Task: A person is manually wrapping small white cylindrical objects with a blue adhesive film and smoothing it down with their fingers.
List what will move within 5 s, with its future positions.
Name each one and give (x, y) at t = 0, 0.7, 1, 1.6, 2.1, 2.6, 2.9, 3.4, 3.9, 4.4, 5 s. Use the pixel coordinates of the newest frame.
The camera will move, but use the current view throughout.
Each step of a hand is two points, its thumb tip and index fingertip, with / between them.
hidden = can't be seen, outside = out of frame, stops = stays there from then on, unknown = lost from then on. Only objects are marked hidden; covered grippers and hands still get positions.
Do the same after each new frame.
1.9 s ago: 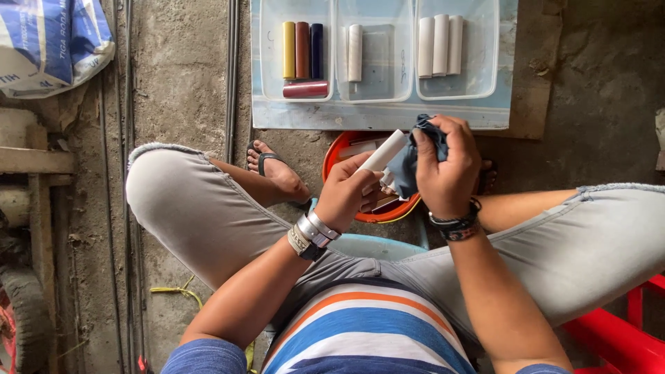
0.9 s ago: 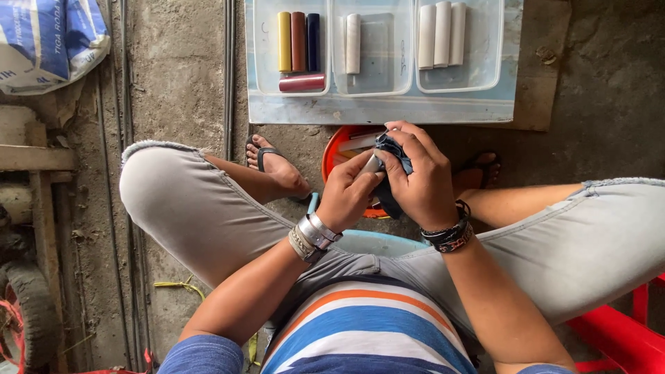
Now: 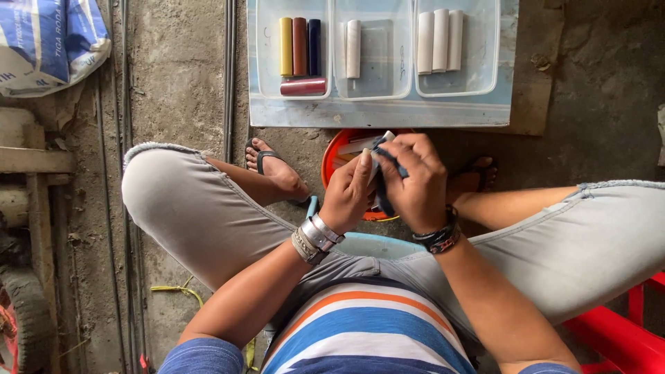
dark blue cloth: (387, 171) (377, 176) (384, 173) (389, 167) (373, 181) (374, 189) (380, 183) (406, 169) (403, 173) (403, 174) (402, 166)
left hand: (366, 156)/(385, 174) (353, 153)/(371, 181) (356, 150)/(387, 156) (359, 152)/(389, 154) (338, 151)/(378, 155) (360, 156)/(382, 158) (368, 156)/(383, 170) (361, 155)/(380, 146) (367, 165)/(383, 149) stops
right hand: (377, 153)/(380, 146) (367, 168)/(370, 164) (373, 156)/(378, 150) (384, 143)/(391, 138) (359, 176)/(359, 173) (367, 193)/(359, 189) (371, 188)/(367, 179) (392, 150)/(398, 143) (398, 139)/(401, 127) (395, 143)/(402, 135) (398, 140)/(409, 130)

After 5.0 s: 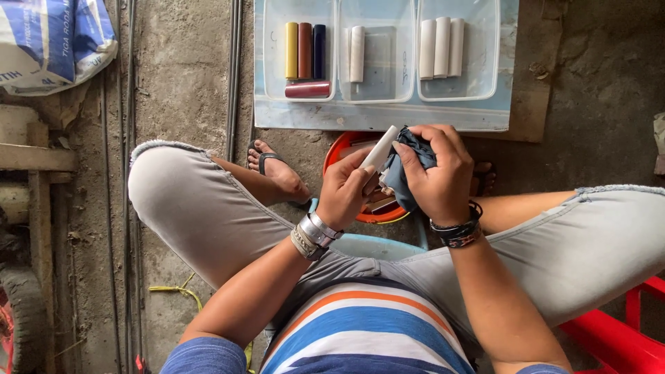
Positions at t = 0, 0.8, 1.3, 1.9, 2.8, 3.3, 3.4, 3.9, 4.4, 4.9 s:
dark blue cloth: (404, 166) (394, 179) (401, 181) (406, 182) (409, 182) (409, 181) (406, 182) (408, 180) (406, 182) (399, 183)
left hand: (370, 169)/(386, 146) (380, 179)/(391, 156) (383, 176)/(392, 154) (378, 175)/(390, 153) (378, 176)/(392, 152) (381, 178)/(393, 154) (380, 175)/(394, 154) (381, 181)/(391, 162) (382, 178)/(392, 164) (380, 177)/(396, 165)
right hand: (400, 140)/(411, 131) (383, 156)/(385, 148) (388, 162)/(385, 148) (392, 161)/(394, 146) (393, 163)/(394, 150) (396, 160)/(395, 146) (391, 165)/(391, 150) (394, 163)/(393, 148) (391, 165)/(391, 150) (387, 161)/(389, 156)

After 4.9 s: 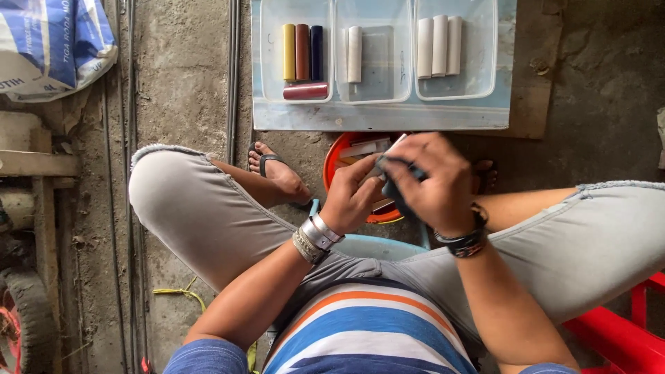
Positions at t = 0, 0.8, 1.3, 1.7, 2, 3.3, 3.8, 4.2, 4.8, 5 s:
white rounded trim piece: (381, 162) (380, 160) (377, 157) (377, 166) (383, 162) (374, 145) (372, 143) (370, 140) (365, 146) (364, 143)
dark blue cloth: (397, 182) (397, 167) (388, 179) (389, 174) (396, 168) (413, 152) (383, 188) (394, 166) (376, 171) (376, 177)
left hand: (379, 175)/(395, 163) (384, 179)/(394, 161) (377, 172)/(388, 156) (377, 178)/(384, 174) (380, 179)/(389, 167) (368, 159)/(381, 146) (373, 158)/(380, 142) (355, 145)/(376, 148) (349, 148)/(371, 153) (343, 145)/(368, 159)
right hand: (385, 160)/(387, 155) (391, 140)/(394, 134) (381, 161)/(380, 157) (382, 149)/(381, 142) (393, 139)/(393, 134) (425, 116)/(424, 111) (375, 155)/(375, 150) (410, 134)/(410, 129) (363, 156)/(366, 152) (357, 165)/(359, 161)

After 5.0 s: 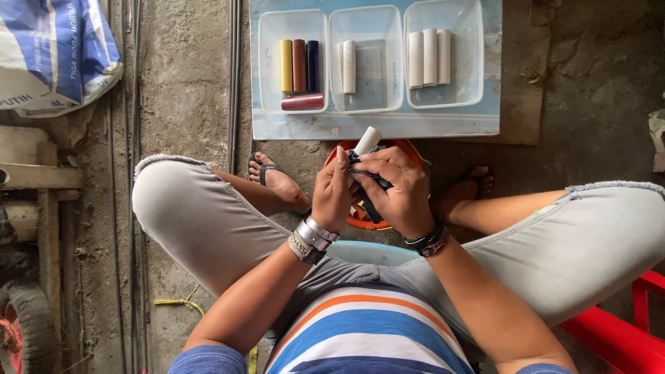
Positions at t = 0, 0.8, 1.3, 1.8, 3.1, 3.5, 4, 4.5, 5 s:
white rounded trim piece: (361, 152) (374, 155) (382, 158) (372, 146) (367, 144) (369, 157) (370, 159) (347, 143) (343, 142)
dark blue cloth: (371, 183) (385, 167) (398, 167) (370, 171) (380, 188) (393, 194) (421, 169) (362, 149) (362, 155)
left hand: (340, 154)/(364, 167) (362, 157)/(383, 161) (368, 137)/(393, 156) (366, 144)/(375, 146) (365, 149)/(372, 134) (380, 140)/(383, 132) (370, 139)/(368, 147) (349, 140)/(354, 148) (344, 137)/(349, 148)
right hand: (353, 172)/(354, 168) (376, 149)/(381, 144) (384, 150)/(387, 145) (355, 182)/(353, 184) (370, 157)/(376, 149) (374, 175)/(375, 161) (411, 139)/(416, 129) (360, 166)/(352, 143) (363, 172)/(351, 158)

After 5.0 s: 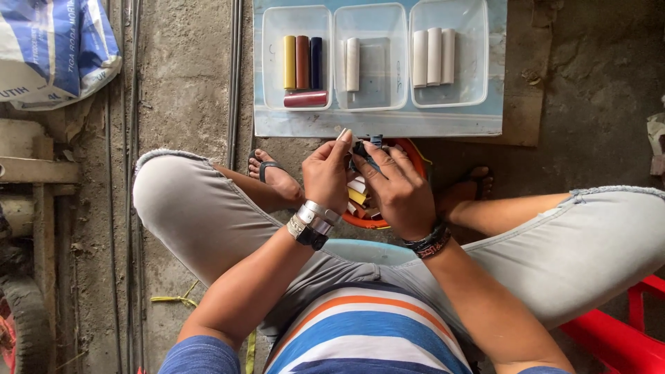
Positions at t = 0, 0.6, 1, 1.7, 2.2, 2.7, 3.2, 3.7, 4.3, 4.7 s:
white rounded trim piece: (348, 141) (359, 148) (380, 156) (374, 157) (371, 148) (364, 148) (384, 165) (377, 158) (369, 143) (365, 142)
dark blue cloth: (367, 155) (382, 165) (420, 154) (398, 181) (394, 180) (397, 180) (402, 163) (398, 174) (399, 182) (391, 179)
left hand: (349, 136)/(354, 147) (343, 132)/(350, 142) (374, 142)/(376, 139) (372, 144)/(376, 139) (388, 152)/(377, 140) (371, 138)/(358, 119) (392, 165)/(380, 139) (388, 157)/(375, 126) (379, 143)/(364, 115) (368, 139)/(361, 119)
right hand: (367, 172)/(356, 158) (377, 184)/(367, 171) (418, 141)/(420, 122) (375, 172)/(382, 170) (383, 171)/(391, 180) (396, 177)/(405, 184) (396, 137)/(398, 142) (397, 141)/(391, 152) (387, 167)/(384, 162) (381, 176)/(377, 170)

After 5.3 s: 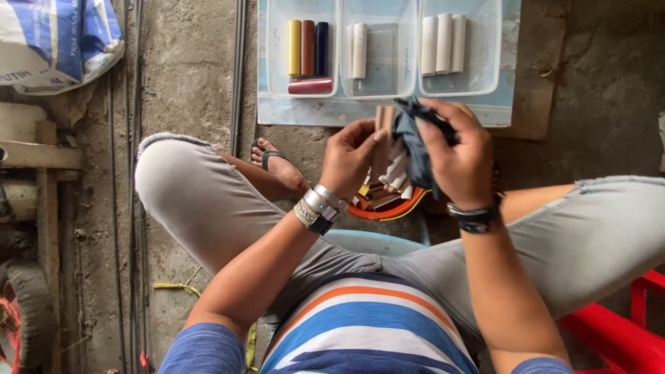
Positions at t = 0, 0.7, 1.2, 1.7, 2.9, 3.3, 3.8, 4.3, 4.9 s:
white rounded trim piece: (381, 140) (366, 125) (365, 127) (365, 134) (369, 131) (371, 138) (365, 147) (368, 129) (373, 130)
dark blue cloth: (418, 143) (374, 164) (381, 173) (410, 150) (380, 153) (408, 152) (380, 130) (379, 146) (380, 160)
left hand: (386, 131)/(385, 121) (367, 123)/(366, 109) (368, 121)/(365, 102) (366, 128)/(368, 111) (373, 128)/(375, 118) (377, 127)/(377, 113) (368, 124)/(380, 120) (369, 123)/(374, 116) (380, 128)/(381, 118)
right hand: (421, 122)/(420, 105) (372, 158)/(371, 149) (373, 165)/(370, 154) (412, 134)/(409, 125) (369, 164)/(361, 156) (412, 135)/(405, 125) (375, 143)/(368, 122) (364, 161)/(359, 151) (366, 175)/(363, 172)

